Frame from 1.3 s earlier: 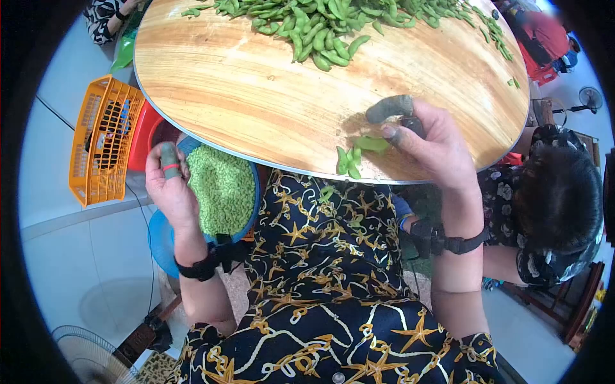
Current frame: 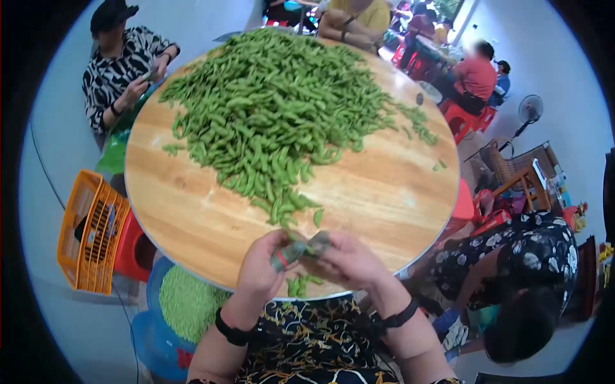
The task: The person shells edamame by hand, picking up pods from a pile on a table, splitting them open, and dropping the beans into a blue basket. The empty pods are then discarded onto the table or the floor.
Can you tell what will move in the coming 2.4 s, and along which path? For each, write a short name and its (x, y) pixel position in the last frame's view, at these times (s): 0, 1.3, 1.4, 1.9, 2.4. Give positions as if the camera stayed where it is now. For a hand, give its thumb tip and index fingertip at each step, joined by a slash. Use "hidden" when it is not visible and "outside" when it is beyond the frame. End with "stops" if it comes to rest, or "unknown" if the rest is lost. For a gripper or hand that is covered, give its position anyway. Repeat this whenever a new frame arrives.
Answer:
green edamame pod: (306, 247) (298, 245) (298, 244) (310, 260) (300, 252)
left hand: (297, 246)/(301, 237) (300, 257)/(307, 240) (299, 257)/(305, 236) (313, 266)/(315, 238) (290, 243)/(292, 234)
right hand: (315, 246)/(313, 256) (314, 254)/(313, 258) (316, 247)/(319, 250) (318, 250)/(316, 254) (303, 237)/(304, 243)

